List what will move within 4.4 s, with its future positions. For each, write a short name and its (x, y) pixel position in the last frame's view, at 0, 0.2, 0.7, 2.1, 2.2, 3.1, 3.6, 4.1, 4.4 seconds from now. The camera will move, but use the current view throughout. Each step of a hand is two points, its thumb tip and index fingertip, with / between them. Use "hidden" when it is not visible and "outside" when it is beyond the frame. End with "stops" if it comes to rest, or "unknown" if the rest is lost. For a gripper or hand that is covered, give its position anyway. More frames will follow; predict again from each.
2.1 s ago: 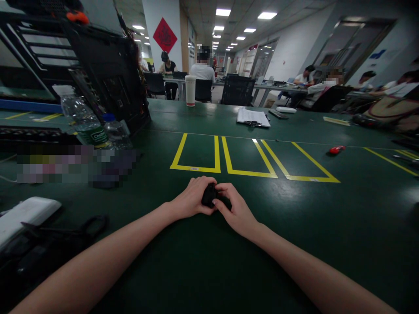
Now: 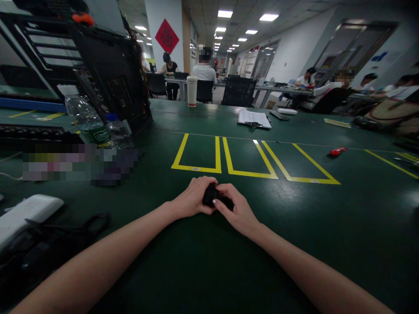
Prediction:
left hand: (215, 210)/(219, 187) (217, 209)/(219, 187) (216, 209)/(219, 187) (217, 209)/(219, 187) (216, 209)/(220, 187) (216, 210)/(219, 187) (219, 215)/(219, 187) (217, 193)/(219, 185) (222, 205)/(219, 187)

